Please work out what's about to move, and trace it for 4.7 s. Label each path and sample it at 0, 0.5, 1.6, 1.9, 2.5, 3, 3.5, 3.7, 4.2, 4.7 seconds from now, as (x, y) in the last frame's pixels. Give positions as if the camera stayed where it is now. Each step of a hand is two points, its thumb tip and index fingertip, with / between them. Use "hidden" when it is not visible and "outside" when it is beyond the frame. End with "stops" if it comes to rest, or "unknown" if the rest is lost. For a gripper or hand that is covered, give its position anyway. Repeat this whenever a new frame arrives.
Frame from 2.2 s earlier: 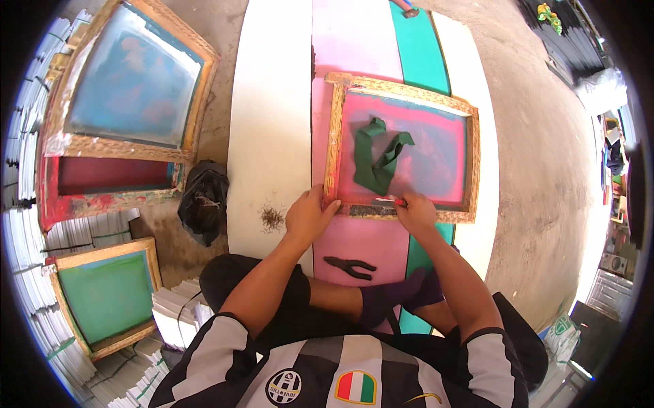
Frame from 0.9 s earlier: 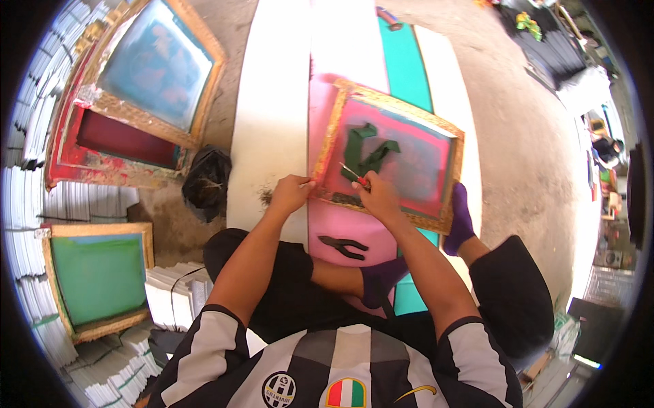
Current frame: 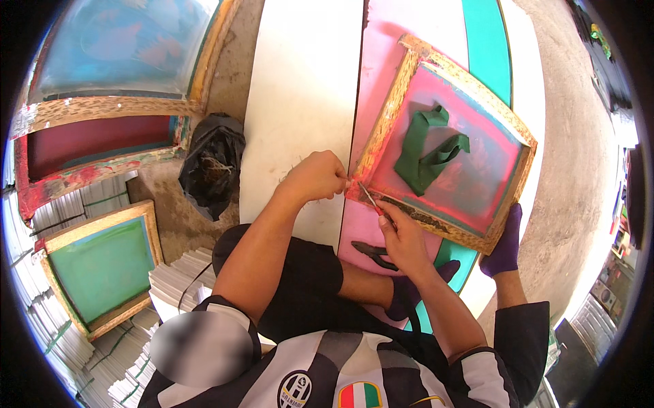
left hand: (343, 186)/(337, 188) (341, 189)/(342, 188) (346, 189)/(345, 186) (344, 186)/(343, 184) (349, 186)/(339, 181) (343, 184)/(341, 178) (342, 176)/(337, 172) (342, 171)/(336, 169) (345, 170)/(339, 171) (352, 181)/(345, 176)

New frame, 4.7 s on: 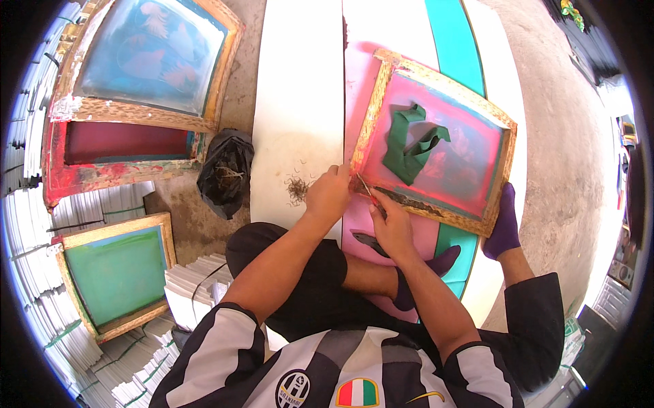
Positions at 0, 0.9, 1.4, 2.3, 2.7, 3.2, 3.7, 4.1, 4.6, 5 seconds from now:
red-handled screwdriver: (372, 198) (386, 185) (388, 185) (381, 190) (380, 192) (377, 194) (378, 193) (370, 192) stops
small reddish scrap of mesh edging: hidden (339, 174) (257, 161) (232, 168) (235, 169) (236, 170) (234, 172) stops
left hand: (348, 179)/(342, 176) (339, 169)/(336, 171) (258, 155)/(256, 152) (221, 167)/(221, 172) (223, 167)/(222, 165) (227, 164)/(228, 169) (252, 159)/(245, 165) (348, 176)/(335, 177) (348, 193)/(335, 195) (347, 193)/(337, 196)
right hand: (373, 208)/(375, 190) (386, 195)/(390, 180) (385, 192)/(390, 178) (379, 199)/(383, 184) (380, 201)/(383, 188) (378, 202)/(381, 189) (381, 205)/(382, 188) (376, 208)/(372, 190) stops

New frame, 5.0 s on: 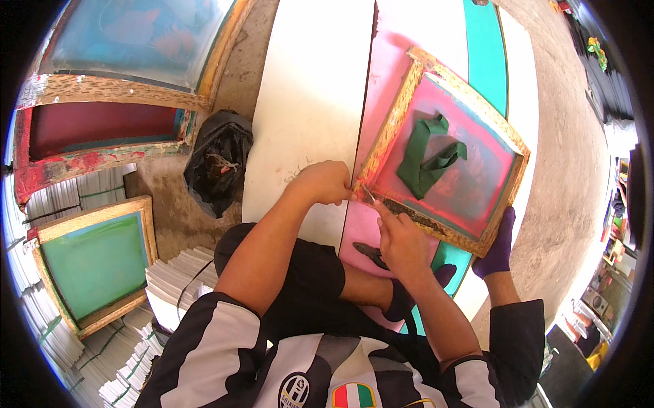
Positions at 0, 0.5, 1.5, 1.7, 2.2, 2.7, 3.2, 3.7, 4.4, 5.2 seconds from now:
left hand: (351, 198)/(339, 199) (350, 198)/(339, 199) (339, 195)/(335, 200) (339, 196)/(334, 200) (338, 195)/(336, 200) (346, 196)/(337, 196) (338, 198)/(336, 197) (337, 199)/(334, 197) (339, 196)/(334, 199) (347, 196)/(336, 196)
right hand: (382, 224)/(379, 205) (382, 231)/(379, 204) (379, 221)/(377, 200) (379, 221)/(378, 203) (379, 218)/(379, 200) (382, 222)/(379, 202) (377, 225)/(376, 200) (379, 226)/(377, 207) (379, 217)/(375, 203) (389, 218)/(393, 206)

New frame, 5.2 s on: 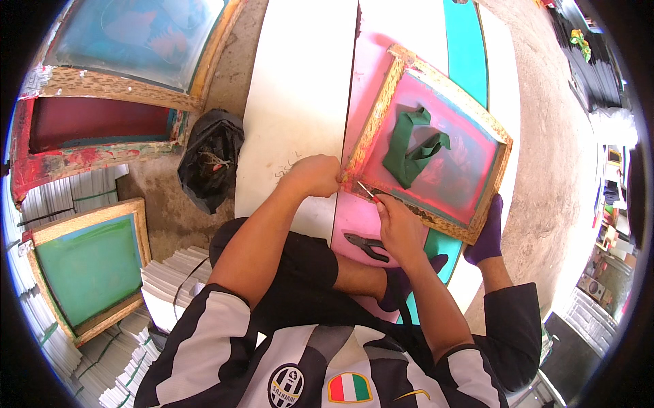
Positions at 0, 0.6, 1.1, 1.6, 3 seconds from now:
red-handled screwdriver: (375, 199) (368, 194) (367, 193) (365, 194) (368, 184)
right hand: (378, 208)/(381, 197) (373, 209)/(371, 191) (372, 212)/(372, 195) (370, 206)/(365, 195) (376, 205)/(373, 187)

